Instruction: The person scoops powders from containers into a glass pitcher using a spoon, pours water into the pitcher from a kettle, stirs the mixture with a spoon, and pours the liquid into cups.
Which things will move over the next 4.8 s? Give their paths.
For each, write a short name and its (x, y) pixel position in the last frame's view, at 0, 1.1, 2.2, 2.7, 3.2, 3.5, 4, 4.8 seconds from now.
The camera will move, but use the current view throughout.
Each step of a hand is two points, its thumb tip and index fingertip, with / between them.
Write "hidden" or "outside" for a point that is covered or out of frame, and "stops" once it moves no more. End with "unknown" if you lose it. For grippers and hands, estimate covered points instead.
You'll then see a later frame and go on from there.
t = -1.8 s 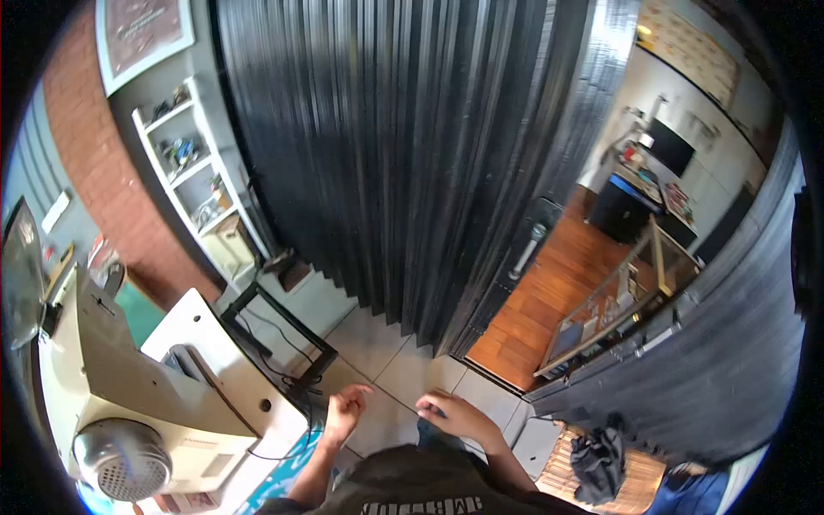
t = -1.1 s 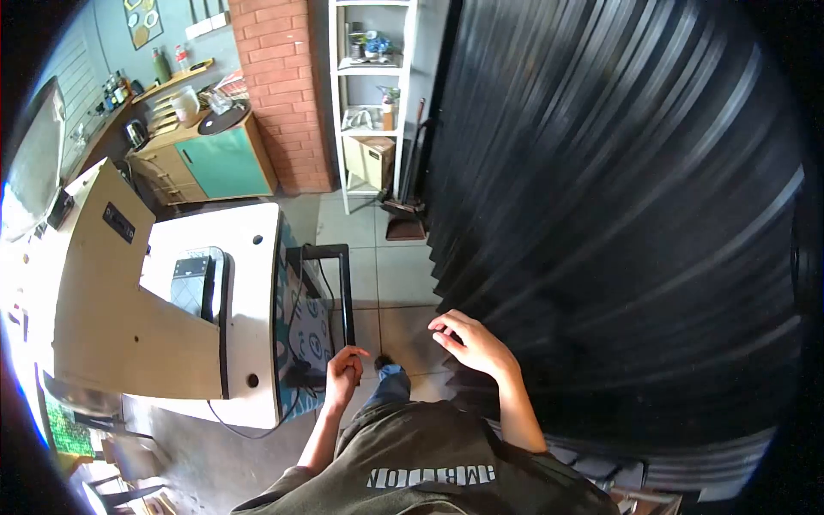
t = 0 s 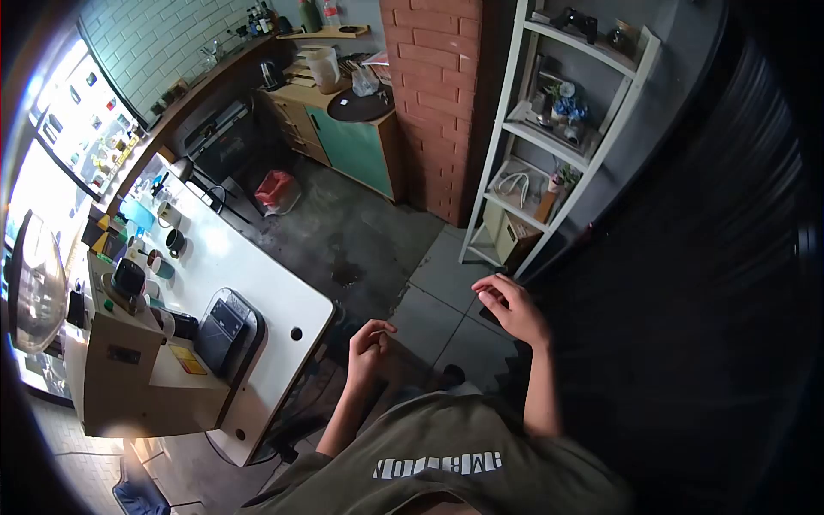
left hand: (379, 349)/(393, 326) (323, 195)/(328, 175) (237, 151)/(236, 152) (189, 183)/(183, 194) (181, 198)/(177, 217) (179, 199)/(178, 216) (174, 205)/(176, 218) (168, 207)/(170, 221)
right hand: (482, 292)/(478, 288) (374, 133)/(377, 138) (259, 106)/(262, 112) (189, 132)/(193, 136) (144, 162)/(148, 165) (129, 180)/(125, 183) (121, 205)/(118, 208) (121, 199)/(120, 199)

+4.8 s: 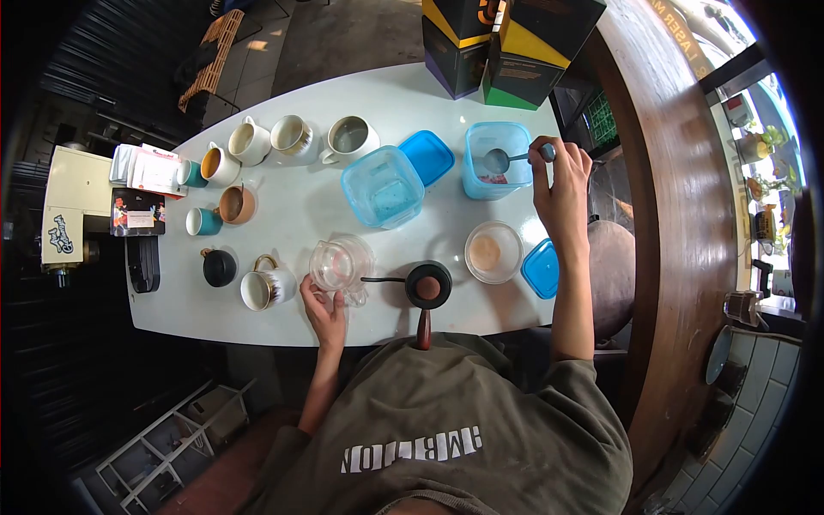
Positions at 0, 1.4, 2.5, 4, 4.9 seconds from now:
long metal spoon: (519, 157) (432, 230) (429, 222) (450, 234) (341, 284)
blue plastic container of blue powder: (384, 188) (389, 208) (406, 216) (367, 196) (370, 197)
left hand: (342, 287)/(311, 271) (405, 230)/(370, 203) (421, 237)/(380, 212) (380, 229)/(322, 166) (300, 301)/(279, 284)
right hand: (536, 152)/(538, 146) (442, 266)/(460, 247) (438, 237)/(449, 222) (501, 228)/(510, 219) (365, 310)/(344, 299)

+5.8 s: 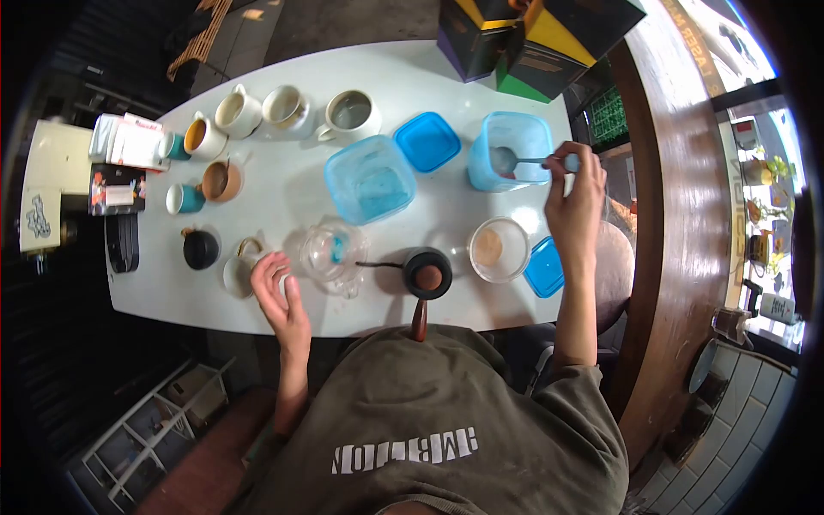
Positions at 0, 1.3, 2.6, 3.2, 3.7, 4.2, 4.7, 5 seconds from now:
long metal spoon: (530, 161) (534, 162) (558, 158) (564, 163) (407, 234) (399, 267) (399, 185) (387, 188)
left hand: (291, 273)/(270, 250) (293, 264)/(274, 244) (294, 258)/(276, 238) (289, 265)/(268, 245) (308, 284)/(282, 259) (349, 282)/(308, 227) stops
right hand: (555, 162)/(561, 148) (558, 158)/(564, 148) (594, 144)/(598, 146) (631, 151)/(629, 151) (445, 222)/(453, 214) (417, 325)/(451, 315) (412, 187)/(406, 172) (392, 183)/(384, 173)

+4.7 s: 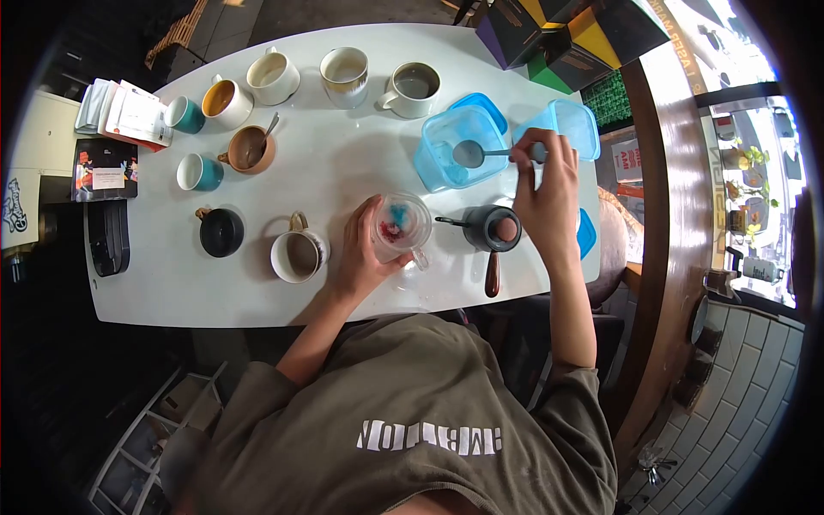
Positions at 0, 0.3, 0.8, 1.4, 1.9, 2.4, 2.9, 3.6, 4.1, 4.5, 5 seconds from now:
long metal spoon: (498, 153) (477, 156) (476, 161) (486, 161) (533, 160) (489, 214) (558, 175) (484, 170) stops
clear glass pitcher: (400, 224) (400, 226) (402, 226) (403, 225) (402, 225) (401, 223) (401, 223) (404, 227) (406, 249) (398, 250) (407, 254)
black gooseneck kettle with wooden handle: (493, 228) (493, 228) (493, 228) (493, 228) (493, 228) (493, 228) (493, 228) (493, 228) (495, 228) (500, 238) (511, 244)
left hand: (412, 254)/(377, 195) (411, 257)/(379, 195) (412, 259)/(380, 196) (414, 259)/(379, 197) (415, 259)/(379, 197) (417, 258)/(379, 195) (416, 255)/(378, 194) (421, 259)/(387, 192) (420, 275)/(393, 213) stops
right hand: (521, 155)/(523, 140) (490, 151)/(490, 141) (493, 159)/(493, 145) (508, 157)/(512, 145) (579, 146)/(583, 145) (518, 218)/(531, 203) (595, 191)/(608, 188) (529, 187)/(550, 172) (500, 254)/(480, 260) (500, 262)/(487, 280) (507, 278)/(493, 297)

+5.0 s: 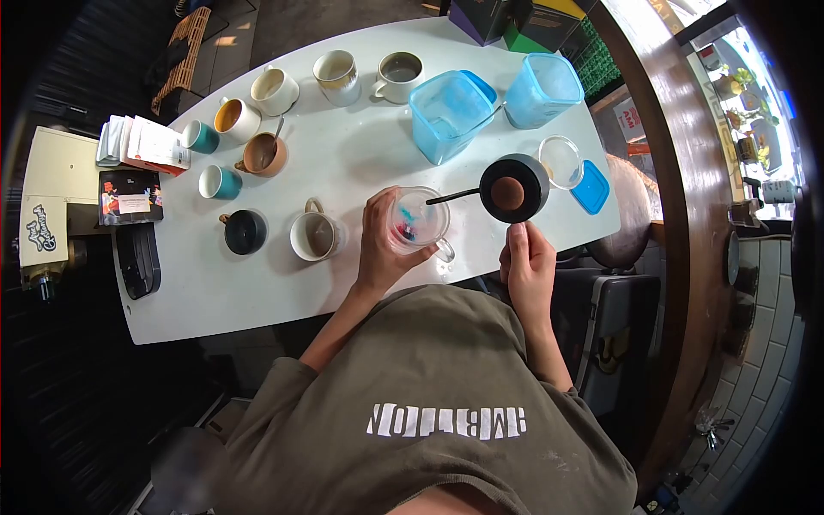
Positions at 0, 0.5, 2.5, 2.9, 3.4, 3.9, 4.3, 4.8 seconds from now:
black gooseneck kettle with wooden handle: (512, 188) (511, 185) (540, 193) (537, 180) (532, 181) stops
right hand: (515, 219)/(506, 243) (509, 223)/(496, 229) (539, 232)/(534, 242) (536, 222)/(533, 225) (535, 224)/(531, 219) (534, 225)/(530, 220) (536, 223)/(532, 218) (530, 219)/(528, 223)

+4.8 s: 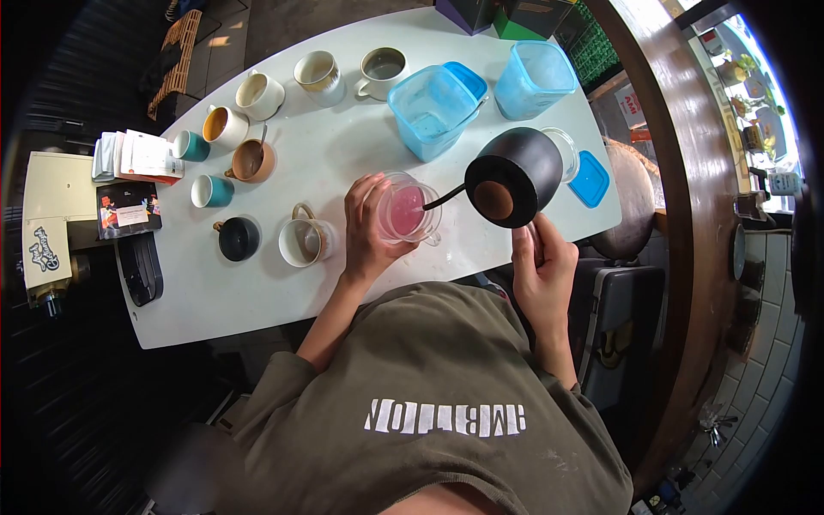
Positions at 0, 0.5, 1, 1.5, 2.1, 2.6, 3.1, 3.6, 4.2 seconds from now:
clear glass pitcher: (408, 210) (410, 210) (408, 210) (408, 211) (407, 213) (409, 218) (424, 249) (430, 290) (363, 327)
black gooseneck kettle with wooden handle: (512, 176) (520, 175) (516, 181) (514, 186) (508, 185) (507, 196) (527, 227) (535, 267) (476, 226)
right hand: (516, 222)/(514, 226) (520, 221)/(517, 222) (515, 228)/(518, 232) (511, 230)/(518, 242) (510, 226)/(508, 227) (533, 219)/(511, 248) (528, 257)/(522, 259) (567, 269)/(537, 296) (505, 220)/(486, 247)

